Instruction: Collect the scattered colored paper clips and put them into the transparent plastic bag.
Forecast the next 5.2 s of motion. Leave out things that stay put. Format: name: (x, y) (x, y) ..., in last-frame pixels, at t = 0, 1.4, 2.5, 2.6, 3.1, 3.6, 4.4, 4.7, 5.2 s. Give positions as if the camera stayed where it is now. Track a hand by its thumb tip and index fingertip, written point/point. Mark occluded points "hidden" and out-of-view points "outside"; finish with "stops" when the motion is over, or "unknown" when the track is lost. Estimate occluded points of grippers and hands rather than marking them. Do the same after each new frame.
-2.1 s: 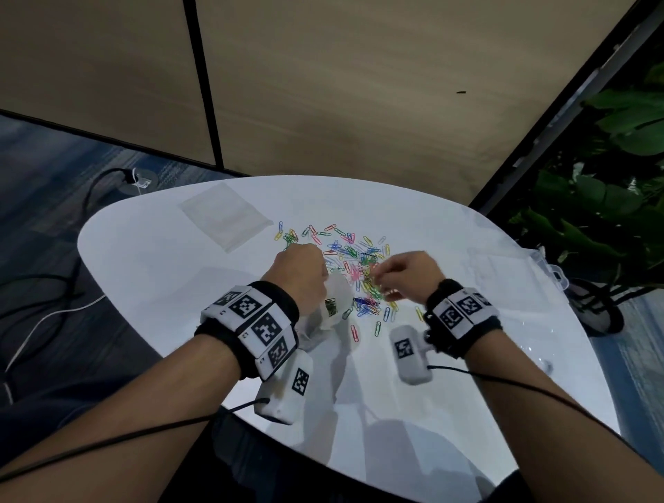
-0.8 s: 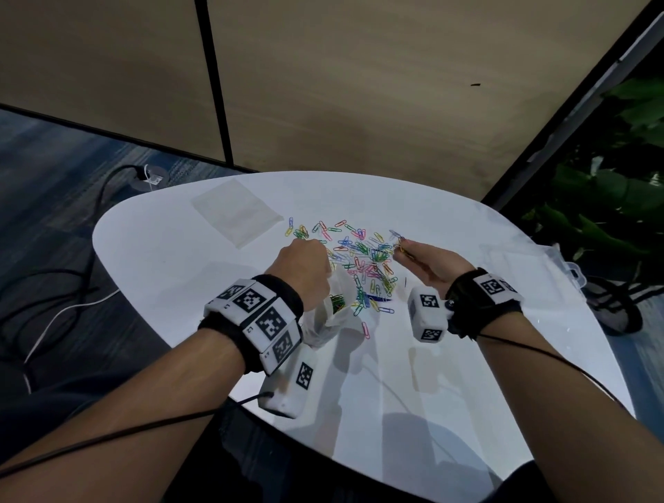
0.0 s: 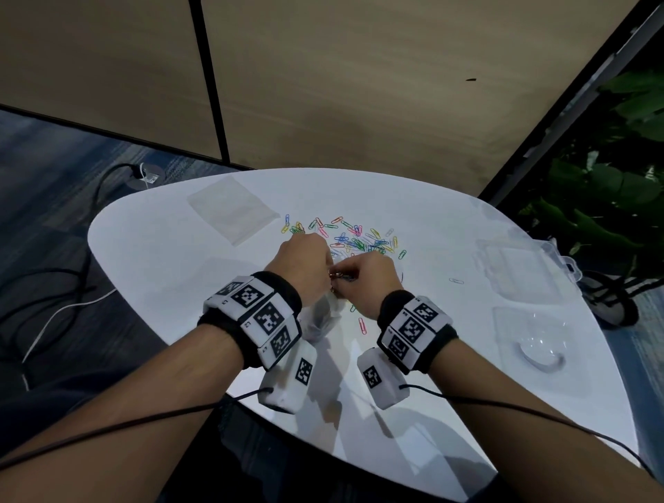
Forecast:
transparent plastic bag: (322, 311) (330, 303) (274, 296) (277, 296) (286, 307) (291, 294) (291, 293) (293, 293) (297, 294)
colored paper clips: (351, 244) (351, 244) (345, 260) (348, 261) (341, 247) (341, 247) (341, 252) (343, 254) (325, 252)
left hand: (320, 265)/(330, 268) (314, 266)/(329, 267) (270, 264)/(278, 268) (272, 264)/(281, 268) (284, 267)/(297, 265) (275, 261)/(291, 262) (277, 260)/(292, 262) (281, 264)/(296, 265) (284, 263)/(297, 264)
right hand: (338, 280)/(327, 273) (381, 265)/(362, 255) (372, 287)/(373, 285) (369, 279)/(374, 276) (305, 286)/(300, 277) (340, 275)/(329, 270) (348, 281)/(340, 270) (365, 279)/(360, 277) (311, 261)/(305, 260)

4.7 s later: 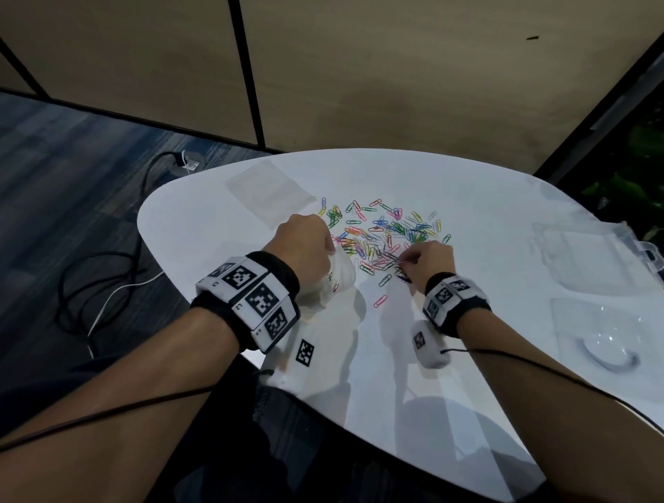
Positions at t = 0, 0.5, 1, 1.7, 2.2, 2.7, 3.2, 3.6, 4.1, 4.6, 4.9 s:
transparent plastic bag: (332, 278) (336, 280) (297, 281) (261, 256) (268, 260) (283, 263) (256, 281) (255, 268) (264, 270) (276, 268) (285, 267)
colored paper clips: (382, 239) (366, 236) (390, 230) (378, 223) (391, 229) (380, 231) (380, 231) (380, 231) (393, 232) (387, 242) (369, 233)
left hand: (320, 248)/(335, 249) (323, 247)/(336, 248) (289, 233)/(304, 237) (241, 225)/(258, 224) (248, 229)/(266, 229) (265, 234)/(281, 234) (251, 242)/(265, 242) (236, 236)/(249, 235) (245, 238)/(263, 237) (259, 238)/(277, 239) (269, 239)/(286, 238)
right hand: (406, 264)/(401, 263) (351, 245)/(344, 244) (317, 247)/(300, 246) (326, 224)/(317, 212) (349, 247)/(346, 253) (302, 230)/(302, 222) (277, 259)/(262, 253) (322, 239)/(294, 231) (369, 258)/(361, 244) (384, 253)/(383, 245) (337, 235)/(334, 226)

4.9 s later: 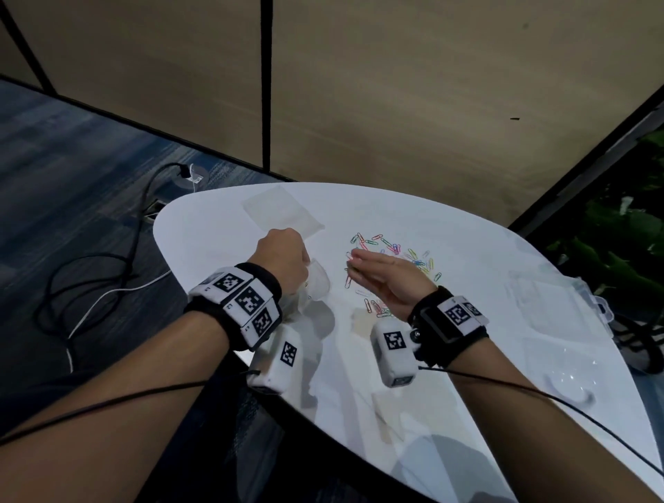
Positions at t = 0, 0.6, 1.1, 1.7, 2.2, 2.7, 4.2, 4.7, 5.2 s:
transparent plastic bag: (307, 287) (312, 314) (322, 301) (328, 299) (332, 303) (321, 314) (323, 298) (329, 300) (341, 313)
left hand: (297, 260)/(309, 261) (315, 277)/(326, 277) (311, 271)/(324, 270) (317, 266)/(331, 265) (326, 274)/(336, 277) (326, 270)/(338, 276) (313, 265)/(323, 266) (321, 267)/(330, 267) (341, 274)/(352, 278)
right hand: (356, 264)/(352, 255) (332, 286)/(321, 286) (377, 293)/(372, 279) (378, 287)/(379, 266) (389, 289)/(388, 291) (340, 283)/(335, 279) (410, 312)/(398, 290) (409, 279)/(409, 275) (354, 287)/(343, 283)

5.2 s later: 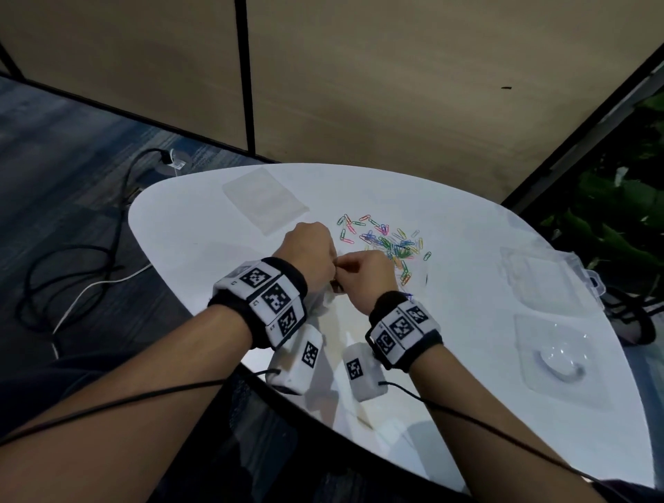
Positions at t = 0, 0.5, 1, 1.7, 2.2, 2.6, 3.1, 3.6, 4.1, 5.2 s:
transparent plastic bag: (324, 297) (325, 280) (323, 282) (326, 285) (325, 288) (318, 294) (327, 276) (324, 280) (329, 276) (321, 277)
colored paper clips: (387, 243) (387, 243) (383, 242) (374, 243) (383, 242) (383, 242) (381, 243) (373, 242) (377, 245) (375, 247)
left hand: (322, 256)/(334, 260) (313, 248)/(321, 248) (309, 254)/(320, 251) (314, 252)/(326, 252) (321, 246)/(327, 248) (321, 248)/(332, 247) (316, 244)/(331, 244) (317, 243)/(330, 246) (321, 245)/(331, 248) (304, 248)/(317, 250)
right hand: (338, 270)/(326, 266) (381, 267)/(364, 255) (378, 269)/(401, 258) (390, 251)/(394, 250) (343, 259)/(338, 256) (335, 267)/(330, 281) (407, 257)/(427, 250) (403, 264)/(401, 257) (406, 247)/(406, 246) (407, 273)/(422, 258)

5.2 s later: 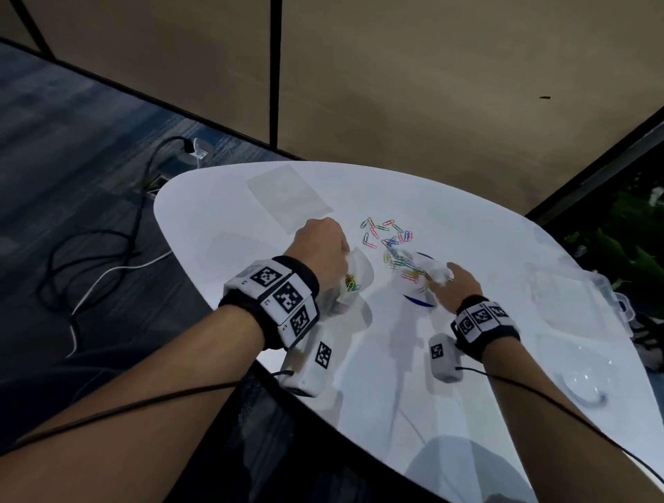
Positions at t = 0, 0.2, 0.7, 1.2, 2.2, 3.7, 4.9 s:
transparent plastic bag: (348, 283) (342, 281) (342, 283) (345, 282) (328, 272) (322, 282) (322, 271)
colored paper clips: (398, 254) (395, 251) (391, 252) (388, 233) (391, 249) (336, 252) (389, 264)
left hand: (333, 253)/(346, 255) (328, 251)/(341, 251) (330, 253)/(340, 253) (335, 251)/(344, 253) (319, 237)/(332, 239) (326, 239)/(335, 237) (309, 242)/(322, 240)
right hand: (430, 283)/(445, 269) (419, 295)/(425, 269) (409, 269)/(404, 267) (367, 261)/(360, 255) (407, 242)/(422, 238) (339, 254)/(334, 250) (391, 284)/(387, 277)

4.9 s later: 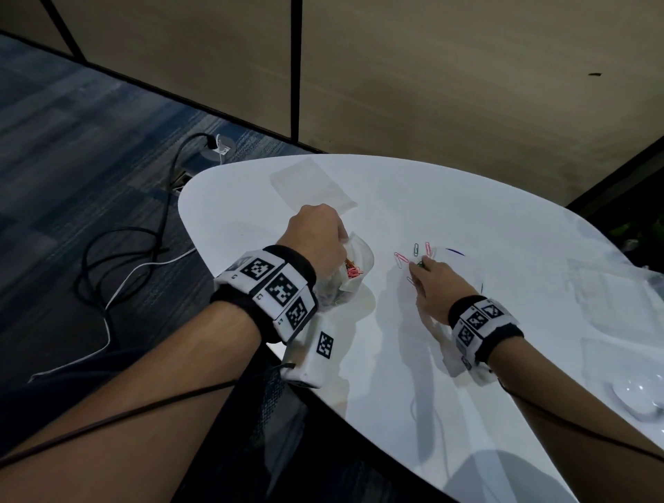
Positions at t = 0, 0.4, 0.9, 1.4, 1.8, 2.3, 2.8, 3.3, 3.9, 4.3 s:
colored paper clips: (417, 261) (423, 271) (361, 255) (353, 267) (408, 266) (422, 285) (424, 293) (352, 266) (352, 271) (357, 273)
left hand: (334, 240)/(347, 238) (340, 240)/(353, 238) (348, 243)/(355, 240) (339, 237)/(350, 238) (327, 239)/(341, 236) (329, 239)/(344, 238) (336, 242)/(352, 244) (341, 239)/(349, 239) (335, 242)/(348, 241) (342, 243)/(356, 242)
right hand: (419, 282)/(414, 275) (429, 261)/(430, 260) (362, 262)/(354, 255) (364, 265)/(345, 264) (411, 255)/(421, 244) (413, 308)/(397, 284) (413, 275)/(411, 278) (352, 253)/(346, 251) (416, 298)/(410, 272) (431, 318)/(412, 289)

